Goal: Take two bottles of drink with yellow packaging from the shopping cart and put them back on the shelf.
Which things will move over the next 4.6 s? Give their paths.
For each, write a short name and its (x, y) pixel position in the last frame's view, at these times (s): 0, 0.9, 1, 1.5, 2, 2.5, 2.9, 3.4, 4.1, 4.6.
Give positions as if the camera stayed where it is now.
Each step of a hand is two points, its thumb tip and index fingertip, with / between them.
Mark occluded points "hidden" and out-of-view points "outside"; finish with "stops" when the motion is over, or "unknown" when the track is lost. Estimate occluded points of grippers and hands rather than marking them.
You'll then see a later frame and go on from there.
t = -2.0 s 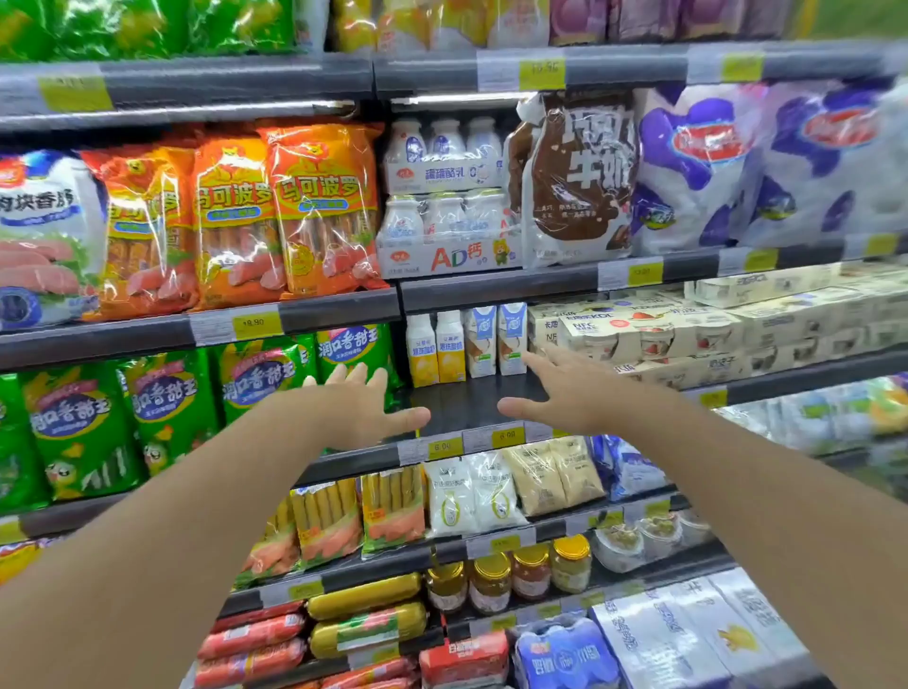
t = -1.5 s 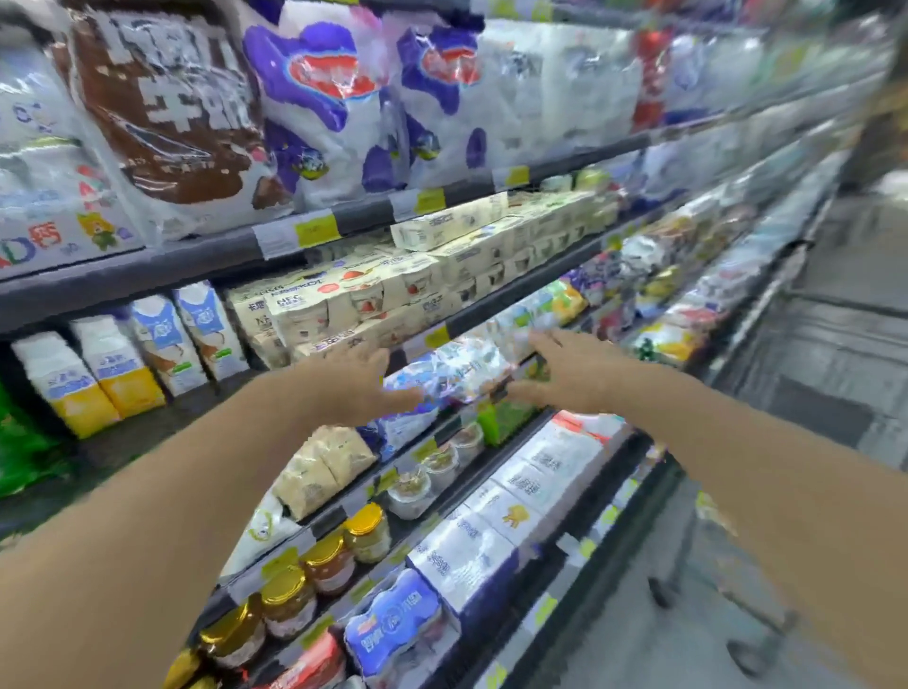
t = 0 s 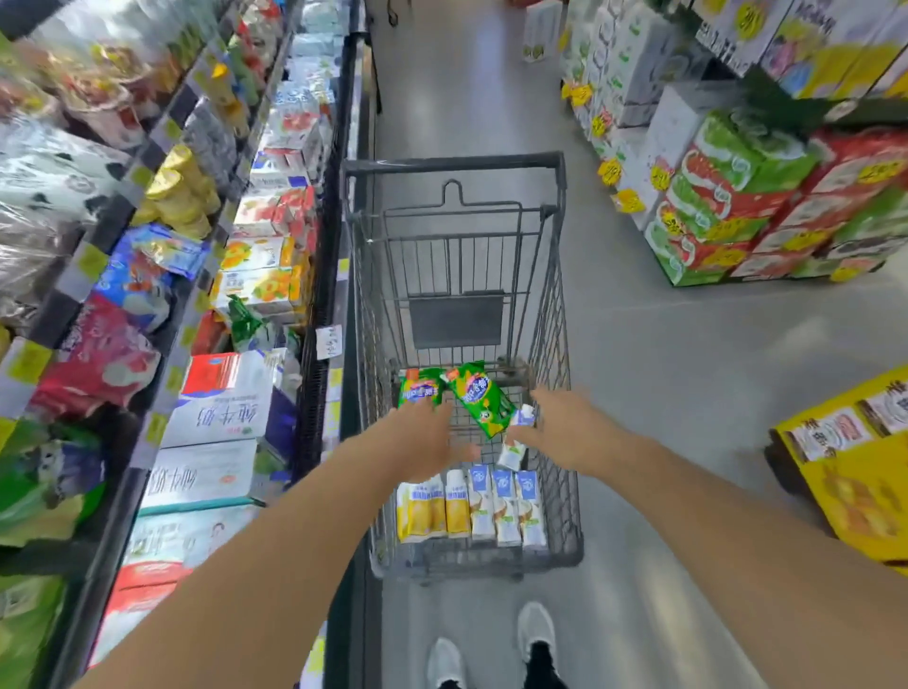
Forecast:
yellow and white yogurt drink bottle: (420, 511) (427, 498) (428, 493) (424, 487) (434, 436) (216, 303) hidden hidden hidden hidden
yellow and white yogurt drink bottle: (457, 504) (457, 504) (457, 504) (456, 508) (470, 437) (367, 281) hidden hidden hidden hidden
left hand: (480, 450)/(444, 402) (431, 500)/(412, 490) (436, 497)/(412, 487) (439, 486)/(407, 479) (458, 436)/(426, 432) (265, 276)/(246, 268) unknown
right hand: (512, 428)/(536, 418) (459, 491)/(466, 467) (452, 489)/(459, 458) (449, 522)/(451, 477) (453, 442)/(476, 414) (348, 308)/(349, 253) unknown

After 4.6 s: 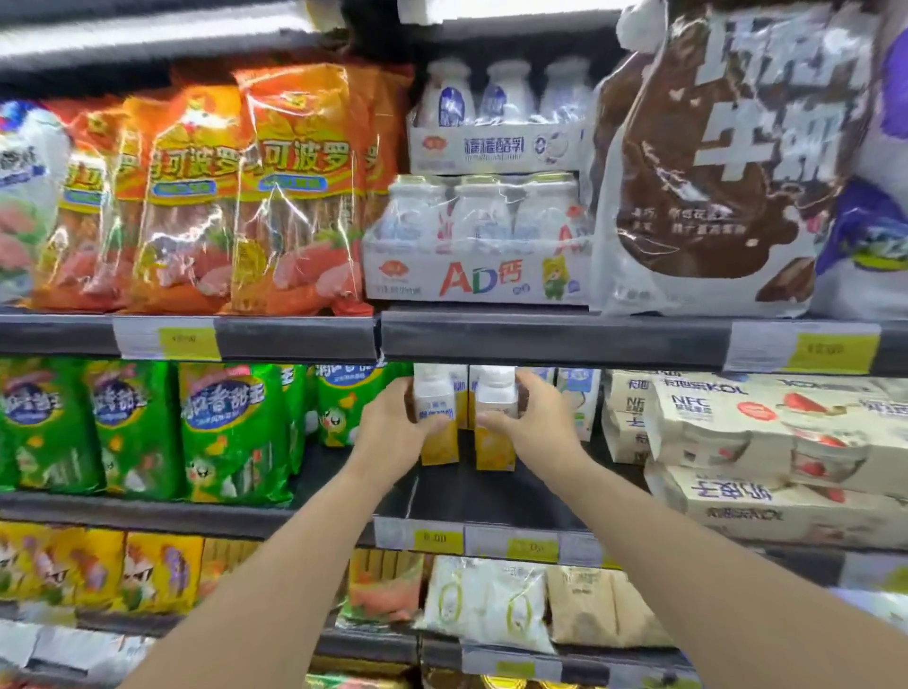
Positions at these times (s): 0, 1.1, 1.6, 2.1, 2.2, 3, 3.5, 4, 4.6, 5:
yellow and white yogurt drink bottle: (436, 415) (447, 388) stops
yellow and white yogurt drink bottle: (495, 418) (493, 397) stops
left hand: (449, 422)/(427, 393) (460, 498)/(456, 456) outside unknown
right hand: (473, 417)/(488, 385) (499, 435)/(528, 427) outside unknown

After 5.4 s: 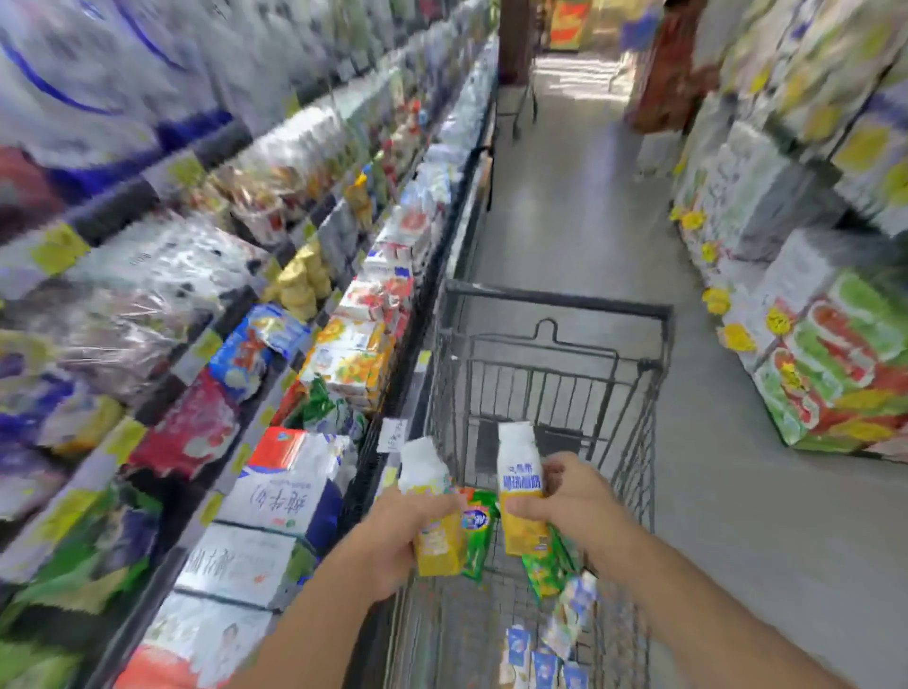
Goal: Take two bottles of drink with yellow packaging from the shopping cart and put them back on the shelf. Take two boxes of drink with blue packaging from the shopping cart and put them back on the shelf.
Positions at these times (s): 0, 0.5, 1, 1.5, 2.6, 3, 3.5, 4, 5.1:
yellow and white yogurt drink bottle: (433, 509) outside hidden hidden hidden hidden hidden hidden hidden
yellow and white yogurt drink bottle: (522, 489) (122, 666) hidden hidden hidden hidden hidden hidden hidden
left hand: (472, 525)/(464, 507) outside unknown
right hand: (505, 519)/(530, 483) outside/(125, 635) unknown

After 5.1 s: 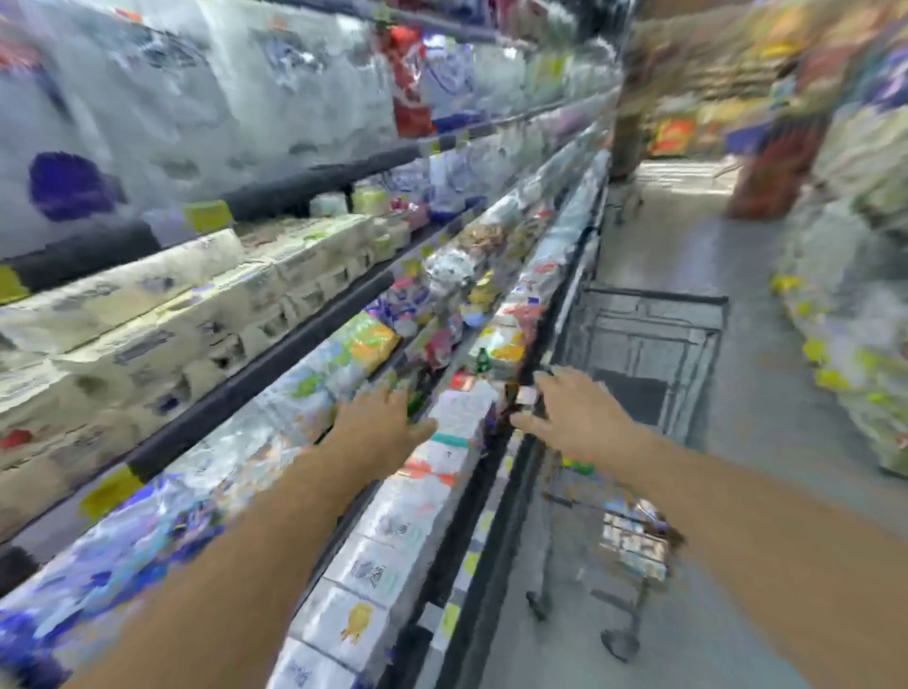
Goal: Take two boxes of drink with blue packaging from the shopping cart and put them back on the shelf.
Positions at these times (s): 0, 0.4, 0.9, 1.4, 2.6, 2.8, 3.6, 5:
blue and white coconut drink carton: (614, 526) (614, 526) (614, 526) (614, 526) (609, 528) (608, 531) (600, 475) (251, 455)
blue and white coconut drink carton: (654, 551) (654, 551) (654, 551) (654, 551) (652, 551) (652, 553) (643, 486) (355, 379)
left hand: (433, 420)/(399, 399) (652, 363)/(624, 326) (676, 361)/(658, 337) (638, 433)/(620, 430) (622, 527)/(602, 523) (620, 528)/(601, 523) (611, 470)/(600, 471) (293, 438)/(240, 448)
right hand: (508, 415)/(537, 373) (722, 376)/(750, 356) (701, 372)/(726, 364) (653, 441)/(662, 451) (642, 538)/(659, 535) (649, 544)/(656, 539) (634, 472)/(646, 478) (340, 390)/(333, 367)

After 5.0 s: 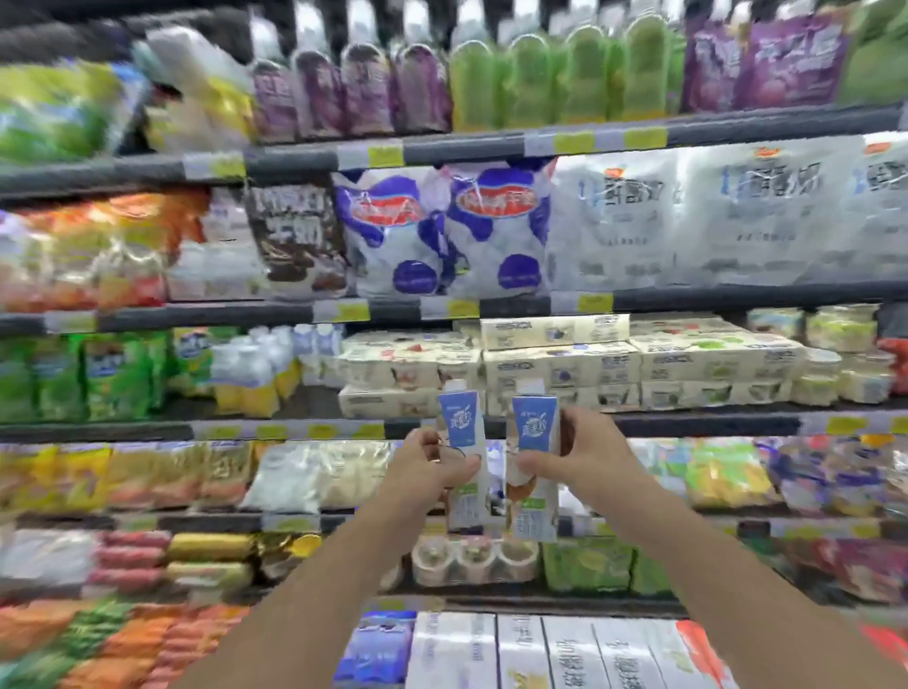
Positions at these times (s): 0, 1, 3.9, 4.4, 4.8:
blue and white coconut drink carton: (463, 456) (288, 375) (287, 364) stops
blue and white coconut drink carton: (532, 462) (318, 393) (321, 366) (310, 360) (310, 363)
left hand: (481, 466)/(462, 448) (297, 384)/(281, 371) (281, 358)/(273, 360) (266, 367)/(261, 344) (265, 369)/(260, 347)
right hand: (513, 459)/(526, 442) (302, 390)/(313, 370) (308, 375)/(334, 351) (288, 373)/(323, 345) (290, 377)/(316, 357)

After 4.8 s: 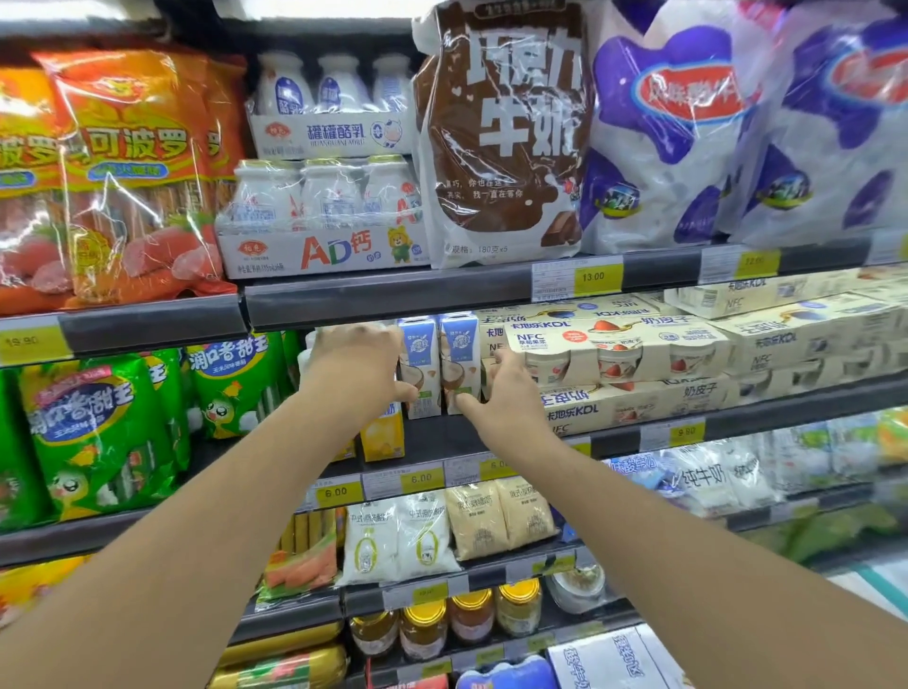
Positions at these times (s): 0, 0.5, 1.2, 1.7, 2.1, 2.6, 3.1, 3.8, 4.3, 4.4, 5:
left hand: (419, 384)/(390, 347) (701, 482)/(672, 413) outside outside outside outside outside outside outside outside outside
right hand: (463, 393)/(488, 355) (745, 439)/(765, 407) outside outside outside outside outside outside outside outside outside

